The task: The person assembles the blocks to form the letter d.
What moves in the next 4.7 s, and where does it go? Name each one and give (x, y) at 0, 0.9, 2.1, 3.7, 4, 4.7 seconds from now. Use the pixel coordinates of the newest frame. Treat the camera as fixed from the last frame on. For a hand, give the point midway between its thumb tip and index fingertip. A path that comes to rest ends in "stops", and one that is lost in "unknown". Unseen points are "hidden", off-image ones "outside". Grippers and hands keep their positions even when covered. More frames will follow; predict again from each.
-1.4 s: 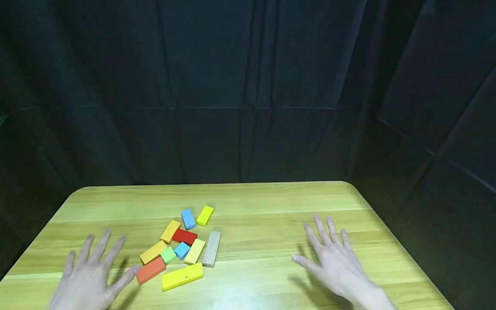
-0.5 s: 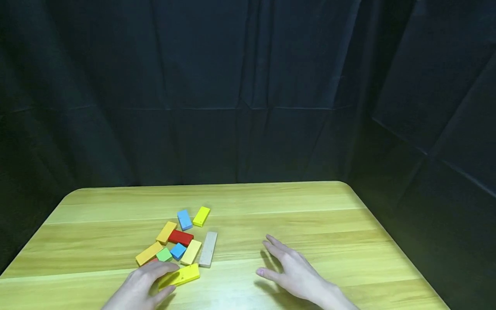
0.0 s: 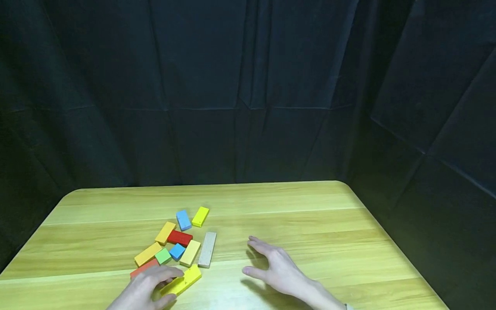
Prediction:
long yellow block: (182, 282) (190, 291) (193, 293) hidden (209, 297) (230, 296)
long natural wood block: (207, 249) (207, 249) (206, 255) (218, 254) (223, 254) (240, 252)
left hand: (194, 281) (205, 286) (204, 285) unknown
right hand: (255, 250) (230, 244) (225, 243) (232, 248) (237, 248) (252, 246)

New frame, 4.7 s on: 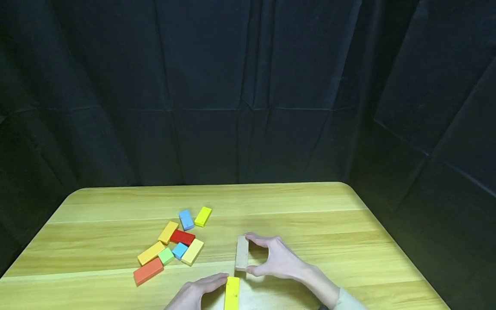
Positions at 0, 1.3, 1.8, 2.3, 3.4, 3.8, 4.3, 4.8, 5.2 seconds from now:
long yellow block: (232, 296) (260, 297) (266, 295) stops
long natural wood block: (242, 252) (266, 255) stops
left hand: (239, 289) (268, 288) (273, 287) (276, 286) unknown
right hand: (255, 246) (276, 250) (276, 249) (276, 248) (274, 250) (275, 255) (275, 260) stops

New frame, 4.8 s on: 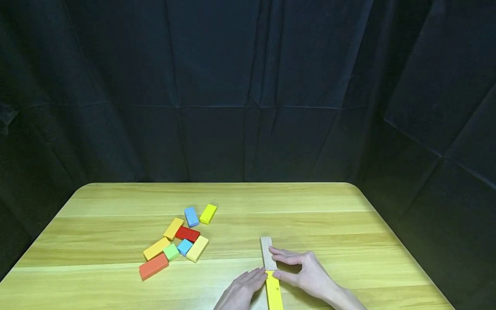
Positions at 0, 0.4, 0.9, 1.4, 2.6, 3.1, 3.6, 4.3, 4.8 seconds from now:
left hand: (280, 286) (279, 286) (279, 286) (272, 278) (222, 247) stops

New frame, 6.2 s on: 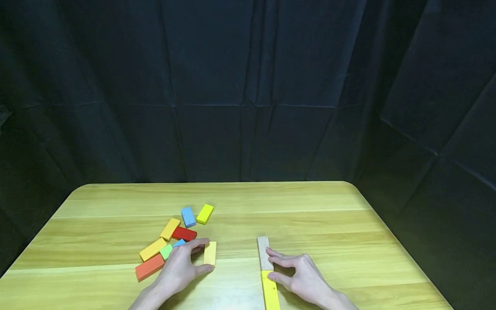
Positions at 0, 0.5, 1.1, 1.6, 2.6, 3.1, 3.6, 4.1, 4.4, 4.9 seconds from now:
pale yellow block: (210, 254) (229, 246) (245, 234) (252, 226) (260, 227) stops
left hand: (224, 248) (241, 241) (255, 227) (262, 222) (268, 221) (266, 220) (266, 220) (266, 219) (266, 219) (253, 223)

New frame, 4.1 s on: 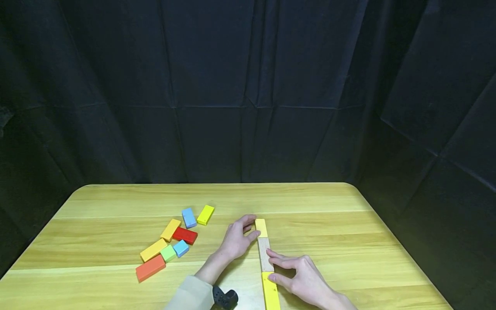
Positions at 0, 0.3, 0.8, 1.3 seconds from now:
left hand: (266, 220) (266, 220) (253, 224) (237, 239)

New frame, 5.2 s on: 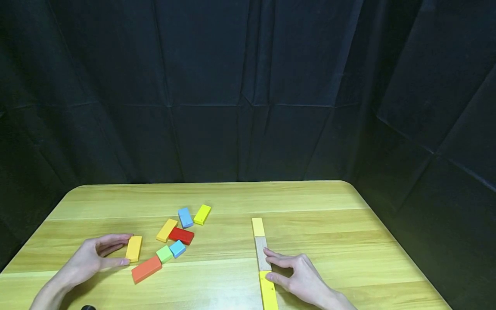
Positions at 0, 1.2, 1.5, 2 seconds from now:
light orange block: (134, 249) (154, 238) (165, 239) (194, 236)
left hand: (147, 243) (165, 233) (176, 234) (204, 232)

